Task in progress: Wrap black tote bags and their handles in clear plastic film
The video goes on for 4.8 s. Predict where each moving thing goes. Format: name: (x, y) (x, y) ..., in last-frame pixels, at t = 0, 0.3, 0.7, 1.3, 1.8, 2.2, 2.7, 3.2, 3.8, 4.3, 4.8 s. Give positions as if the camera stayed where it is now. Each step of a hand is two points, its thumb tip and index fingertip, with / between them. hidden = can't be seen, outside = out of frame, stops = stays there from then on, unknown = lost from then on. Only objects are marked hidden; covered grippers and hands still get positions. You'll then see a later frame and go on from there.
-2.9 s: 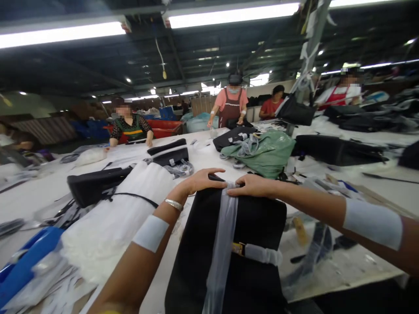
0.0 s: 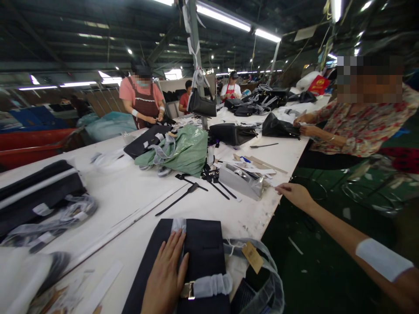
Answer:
black tote bag: (187, 269) (185, 275) (181, 292) (184, 281) (185, 274) (186, 265) (186, 261) (184, 261) (183, 263) (182, 259) (181, 265)
clear plastic film strip: (177, 262) (175, 273) outside outside (172, 304) (178, 232) (178, 229) stops
piece of clear tape: (272, 186) (262, 195) (187, 234) (174, 230) (177, 227) (181, 218) (179, 219) (175, 222) (177, 223) (174, 222) hidden
right hand: (274, 189)/(276, 192) (267, 199)/(265, 200) (190, 229)/(195, 228) (177, 228)/(179, 224) (177, 228)/(179, 220) (180, 216)/(185, 215) (177, 209)/(174, 210) (170, 215)/(174, 222) (171, 220)/(176, 225) (165, 220)/(175, 224) (173, 222)/(176, 212)

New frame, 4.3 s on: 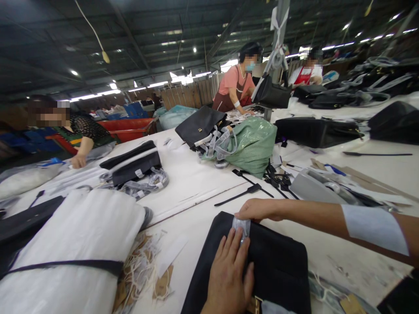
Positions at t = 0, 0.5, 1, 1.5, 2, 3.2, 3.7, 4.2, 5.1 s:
black tote bag: (251, 269) (250, 275) outside outside outside (253, 312) outside outside (249, 279)
clear plastic film strip: (241, 229) (242, 232) outside outside (230, 307) (246, 290) (253, 301) (244, 299) (252, 297)
small white wrapping strip: hidden hidden hidden hidden hidden (265, 195) hidden hidden (236, 185)
left hand: (246, 264)/(250, 238) (247, 264)/(250, 239) (254, 266)/(252, 241) (252, 263)/(251, 241) (245, 251)/(241, 231) (190, 307)/(174, 274) outside/(216, 293) outside (227, 222)/(224, 217)
right hand: (232, 216)/(240, 224) (241, 223)/(238, 210) (311, 285)/(301, 276) outside outside (263, 235)/(250, 211) unknown

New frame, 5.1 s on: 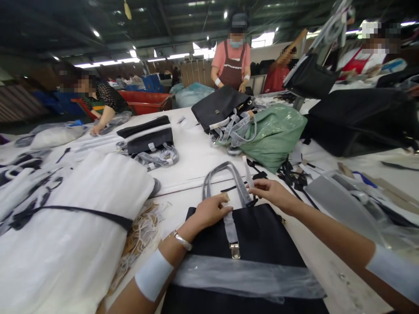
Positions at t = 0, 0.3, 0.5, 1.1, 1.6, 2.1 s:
black tote bag: (244, 262) (244, 260) (242, 259) (240, 258) (240, 253) (241, 250)
small white wrapping strip: (248, 174) (228, 199) (228, 198) (239, 201) (231, 206) (234, 203)
left hand: (232, 208)/(229, 203) (230, 208)/(229, 207) (230, 203)/(226, 209) (238, 217)/(235, 212) (235, 212)/(235, 212) (234, 210)/(234, 211)
right hand: (248, 191)/(246, 190) (240, 205)/(237, 201) (237, 202)/(235, 202) (243, 196)/(242, 200) (240, 209)/(237, 212) (232, 201)/(234, 205)

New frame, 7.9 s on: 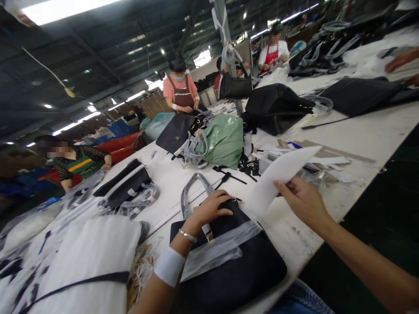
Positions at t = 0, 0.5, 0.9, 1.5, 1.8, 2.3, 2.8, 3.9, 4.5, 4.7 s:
black tote bag: (228, 260) (225, 237) (226, 233) (226, 234) (225, 227) (222, 231) (220, 225) (221, 238) stops
long white foam strip: (278, 177) (259, 185) (237, 182) (249, 172) (260, 175) (241, 221) (246, 222) (245, 217) (235, 193) (230, 197)
left hand: (234, 213)/(235, 199) (220, 188)/(230, 191) (233, 186)/(235, 185) (229, 209)/(228, 206) (227, 200)/(232, 196) (220, 210)/(233, 206) (217, 207)/(224, 209) (227, 219)/(227, 208) (230, 218)/(227, 211) (232, 216)/(229, 210)
right hand: (274, 181)/(273, 181) (244, 182)/(239, 179) (244, 183)/(239, 186) (242, 174)/(245, 172) (257, 175)/(259, 169) (236, 210)/(237, 218) (239, 211)/(239, 222) (242, 203)/(241, 211) (234, 201)/(239, 206) (236, 211)/(240, 212)

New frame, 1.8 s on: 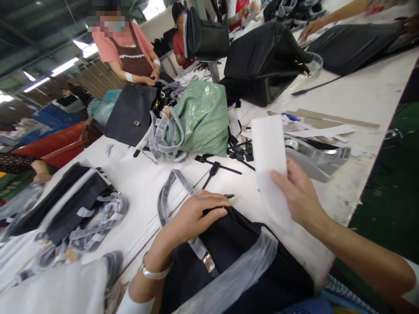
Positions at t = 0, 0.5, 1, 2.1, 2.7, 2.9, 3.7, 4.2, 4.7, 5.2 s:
black tote bag: (236, 266) (230, 267) (226, 263) (227, 268) (228, 267) (227, 270) (228, 293) (225, 299) (224, 303) (223, 296)
long white foam strip: (272, 170) (252, 239) (257, 235) (255, 230) (234, 195) (227, 200) (239, 209) (237, 218) (270, 249) (278, 264)
left hand: (228, 216)/(234, 206) (219, 228)/(236, 217) (215, 230)/(226, 228) (229, 235)/(225, 214) (234, 235)/(227, 222) (237, 231)/(229, 220) (236, 220)/(234, 215) (231, 218)/(232, 215) stops
right hand: (269, 171)/(267, 160) (243, 225)/(244, 233) (246, 222)/(246, 233) (247, 210)/(245, 217) (236, 208)/(242, 212) (239, 220)/(243, 219) (287, 263)/(289, 275) (279, 280)/(268, 273) (308, 290)/(300, 285) (294, 294)/(294, 287)

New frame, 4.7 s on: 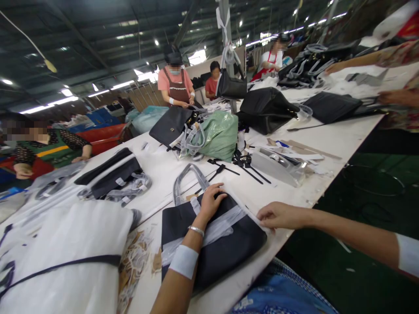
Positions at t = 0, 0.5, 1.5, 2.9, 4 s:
black tote bag: (211, 242) (211, 239) (210, 237) (212, 232) (208, 235)
long white foam strip: (245, 208) (248, 213) (254, 214) hidden hidden
left hand: (225, 194)/(225, 193) (224, 194)/(225, 193) (224, 191)/(223, 182) (241, 214)/(245, 206) (241, 201)/(245, 199)
right hand: (262, 227)/(260, 231) (252, 223)/(256, 230) (225, 198)/(221, 197) (251, 215)/(249, 220) (248, 233)/(246, 222)

